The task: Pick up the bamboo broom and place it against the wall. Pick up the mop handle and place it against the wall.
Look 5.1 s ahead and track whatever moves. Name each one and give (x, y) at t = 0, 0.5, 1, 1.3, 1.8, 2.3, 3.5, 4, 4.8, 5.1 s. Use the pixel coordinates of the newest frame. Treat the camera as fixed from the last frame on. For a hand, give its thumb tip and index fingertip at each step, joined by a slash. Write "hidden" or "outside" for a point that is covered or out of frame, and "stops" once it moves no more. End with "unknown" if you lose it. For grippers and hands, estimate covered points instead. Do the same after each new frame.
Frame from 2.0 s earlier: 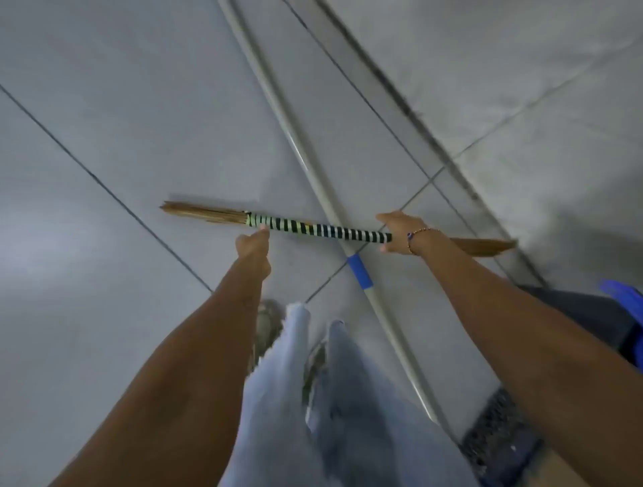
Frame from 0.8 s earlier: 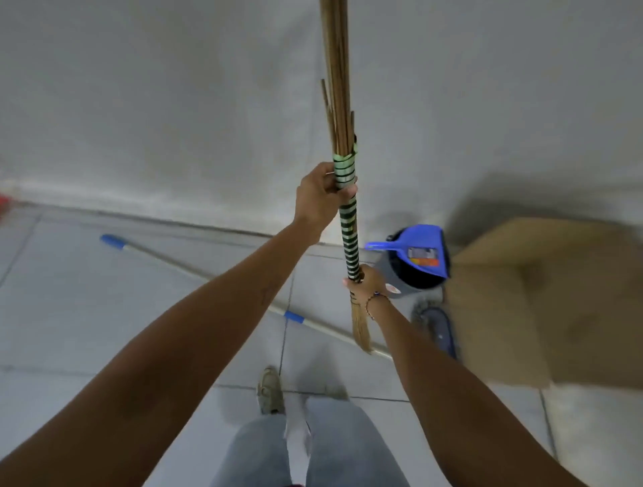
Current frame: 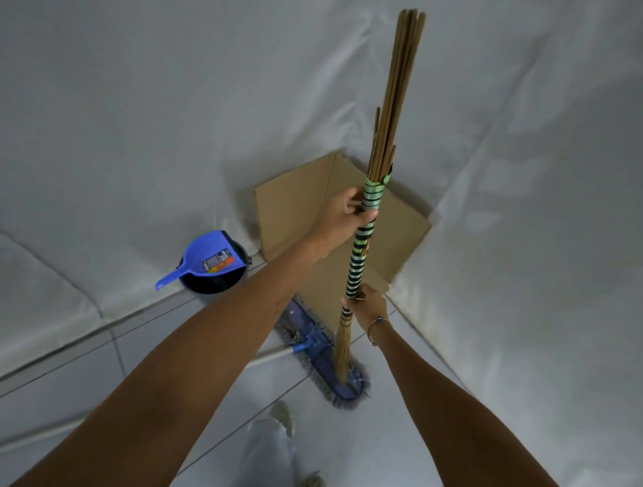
bamboo broom with striped wrap: (361, 246) (370, 198) (351, 169) (341, 174) (331, 185) stops
left hand: (375, 215)/(371, 196) (388, 147)/(384, 140) (368, 123)/(364, 120) (357, 139)/(350, 135) (346, 147)/(338, 145) (335, 166)/(329, 168) (337, 363)/(335, 362) outside outside outside
right hand: (342, 300)/(350, 296) (363, 224)/(367, 223) (357, 175)/(358, 177) (344, 176)/(345, 179) (339, 178)/(336, 179) (346, 171)/(342, 176) (406, 354)/(403, 355) (338, 416)/(346, 426) (139, 405)/(157, 407) (105, 381)/(118, 386)

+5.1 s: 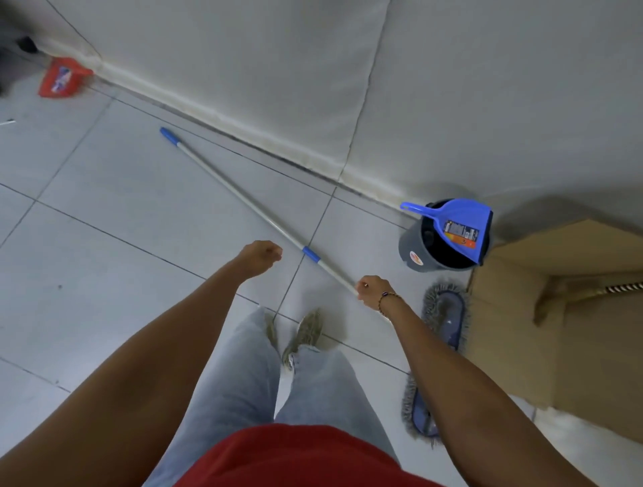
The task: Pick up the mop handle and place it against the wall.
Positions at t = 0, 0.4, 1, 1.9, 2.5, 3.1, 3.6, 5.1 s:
blue flat mop with long white handle: (311, 255) (311, 255) (311, 254) (403, 193) (629, 326) outside outside outside
left hand: (279, 253)/(280, 255) (282, 214)/(281, 217) (280, 220)/(283, 226) (443, 43)/(440, 59) outside outside outside outside
right hand: (362, 285)/(359, 290) (337, 258)/(334, 262) (329, 273)/(332, 272) (392, 233)/(393, 236) (541, 335)/(543, 333) outside outside outside

